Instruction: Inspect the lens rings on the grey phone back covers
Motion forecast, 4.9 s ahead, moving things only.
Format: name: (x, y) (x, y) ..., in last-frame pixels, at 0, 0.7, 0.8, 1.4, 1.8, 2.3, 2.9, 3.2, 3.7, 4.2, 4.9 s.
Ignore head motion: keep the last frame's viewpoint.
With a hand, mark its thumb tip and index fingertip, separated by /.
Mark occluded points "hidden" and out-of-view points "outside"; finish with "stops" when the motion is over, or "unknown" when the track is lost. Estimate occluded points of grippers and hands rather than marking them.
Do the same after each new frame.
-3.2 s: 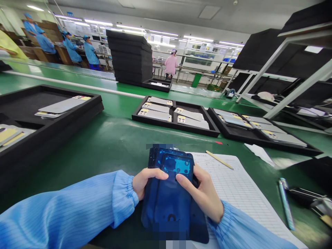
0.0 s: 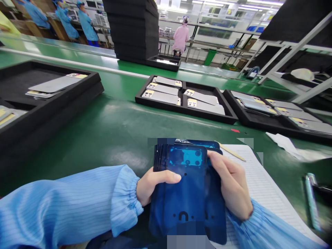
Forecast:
stack of grey phone back covers with blue film: (184, 192) (186, 190) (185, 191) (189, 184) (188, 181) (187, 184) (188, 187) (191, 182) (188, 183) (188, 183) (189, 187)
left hand: (179, 179)/(186, 173) (185, 178)/(190, 167) (181, 171)/(188, 169) (181, 170)/(185, 168) (178, 167)/(182, 164) (183, 168)/(185, 159) (184, 169)/(183, 157) (178, 166)/(181, 163) (181, 169)/(183, 159) (184, 169)/(183, 153) (183, 170)/(184, 157)
right hand: (211, 155)/(196, 150) (192, 169)/(193, 157) (193, 167)/(193, 159) (210, 155)/(207, 157) unknown

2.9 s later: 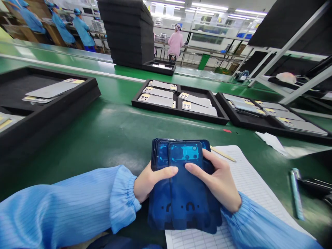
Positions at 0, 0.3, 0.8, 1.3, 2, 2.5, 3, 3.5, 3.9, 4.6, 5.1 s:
stack of grey phone back covers with blue film: (183, 185) (186, 180) (182, 181) (183, 182) (184, 185) (189, 175) (184, 181) (182, 182) (182, 184) (188, 177) (185, 180)
right hand: (186, 164)/(187, 156) (208, 150)/(208, 147) (205, 151)/(198, 142) (192, 163)/(193, 150) (186, 165)/(188, 155) (216, 144)/(214, 138) (201, 153)/(194, 142) (187, 167)/(190, 153) (186, 165)/(188, 158) (212, 147)/(218, 125) (200, 155)/(192, 152)

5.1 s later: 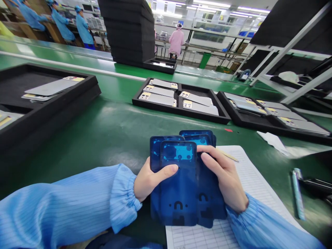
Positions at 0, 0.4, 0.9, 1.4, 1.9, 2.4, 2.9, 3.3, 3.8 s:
stack of grey phone back covers with blue film: (186, 180) (184, 181) (188, 176) (187, 177) (185, 179) (187, 178) (195, 169) (189, 175) (188, 183)
left hand: (179, 164)/(180, 156) (174, 162)/(178, 155) (168, 160)/(175, 159) (175, 165)/(177, 162) (178, 166)/(183, 160) (175, 165)/(181, 162) (174, 164)/(180, 168) (175, 164)/(182, 166) (183, 166)/(173, 183)
right hand: (201, 155)/(193, 151) (190, 162)/(192, 153) (204, 153)/(205, 148) (204, 152)/(207, 130) (189, 163)/(189, 157) (190, 161)/(192, 153) (215, 144)/(215, 136) (204, 150)/(201, 141) (187, 170)/(191, 148)

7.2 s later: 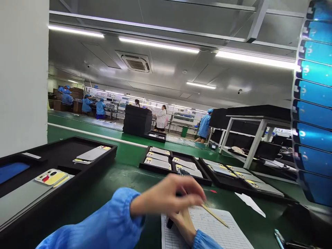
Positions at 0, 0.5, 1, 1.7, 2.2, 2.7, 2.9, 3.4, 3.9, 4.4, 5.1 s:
stack of grey phone back covers with blue film: (176, 197) (179, 199) (178, 198) (178, 198) (178, 198) (176, 198) (176, 198) (175, 197) (175, 198) (172, 196) (166, 194)
left hand: (196, 192)/(198, 192) (183, 176)/(187, 173) (182, 175)/(186, 172) (184, 179)/(185, 172) (185, 181)/(187, 173) (179, 182)/(184, 172) (177, 183)/(185, 174) (186, 188)/(180, 175) (186, 191)/(177, 174) (181, 183)/(173, 170) (174, 176)/(167, 168)
right hand: (164, 201)/(166, 198) (165, 206)/(168, 197) (166, 206)/(167, 198) (165, 207)/(168, 198) (165, 207)/(168, 194) (165, 207)/(167, 199) (165, 207)/(166, 199) (165, 208)/(166, 193) (168, 210)/(166, 189) (175, 199)/(167, 187) (190, 165)/(188, 164)

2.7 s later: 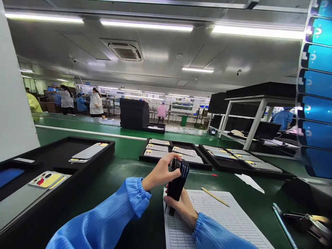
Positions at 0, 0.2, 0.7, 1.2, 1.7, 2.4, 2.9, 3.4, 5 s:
stack of grey phone back covers with blue film: (176, 186) (176, 187) (174, 186) (174, 187) (172, 185) (166, 183) (168, 181) (167, 183) (154, 203)
left hand: (178, 171)/(183, 161) (176, 172)/(184, 162) (185, 176)/(178, 164) (185, 179)/(175, 163) (180, 171)/(171, 160) (173, 166)/(166, 158) (175, 168)/(167, 158) (176, 168)/(168, 158) unknown
right hand: (165, 196)/(168, 187) (165, 196)/(167, 188) (166, 196)/(166, 182) (168, 199)/(166, 179) (175, 187)/(167, 177) (190, 153)/(188, 151) (186, 156)/(185, 154) (181, 153)/(180, 152) (164, 198)/(154, 178)

